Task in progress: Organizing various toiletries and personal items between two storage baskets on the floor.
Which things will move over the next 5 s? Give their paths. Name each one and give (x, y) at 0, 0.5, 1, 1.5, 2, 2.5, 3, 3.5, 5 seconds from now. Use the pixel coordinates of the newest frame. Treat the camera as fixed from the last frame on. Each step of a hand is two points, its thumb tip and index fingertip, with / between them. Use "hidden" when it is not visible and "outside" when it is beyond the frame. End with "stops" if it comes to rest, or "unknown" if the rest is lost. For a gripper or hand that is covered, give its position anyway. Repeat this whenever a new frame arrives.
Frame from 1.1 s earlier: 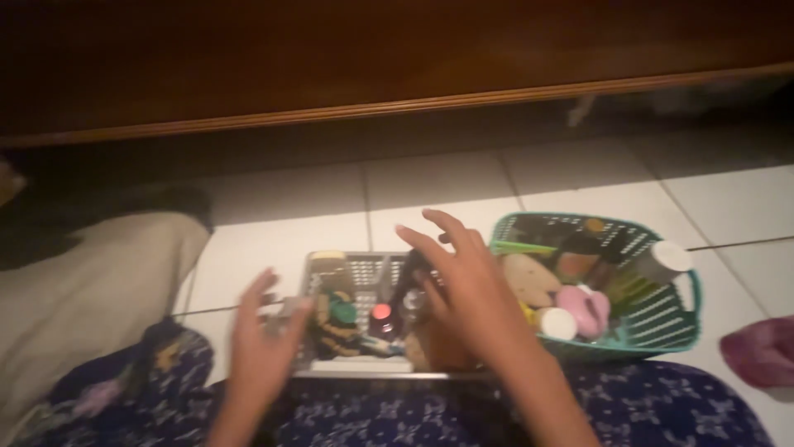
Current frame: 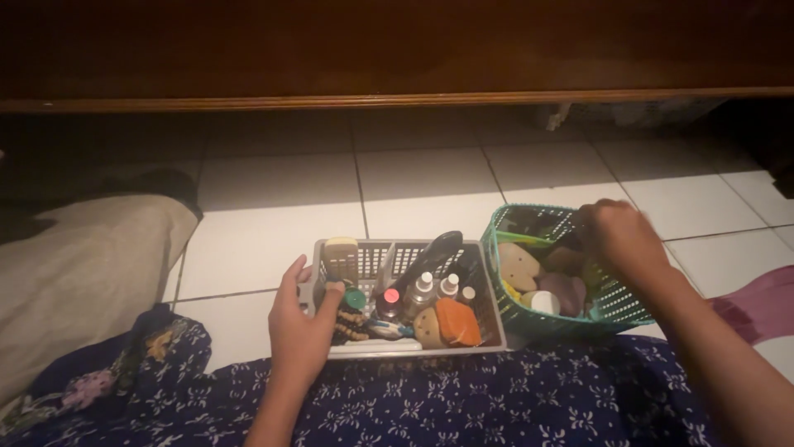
dark bottle with gold cap: (569, 257) (569, 166) (352, 278) (349, 277) (360, 282) (366, 282) (377, 279) stops
left hand: (338, 287)/(303, 259) (335, 287)/(301, 260) (334, 287)/(303, 261) (333, 285)/(302, 259) (335, 284)/(304, 259) (320, 278)/(312, 257) (318, 259)/(320, 227) (294, 233)/(367, 217) (427, 339)/(423, 334)
right hand: (580, 236)/(582, 228) (598, 163)/(599, 144) (388, 240)/(365, 242) (376, 245)/(355, 257) (390, 293)/(367, 275) (391, 275)/(386, 250) (453, 213)/(468, 158) (380, 214)/(372, 179) (485, 320)/(481, 304)

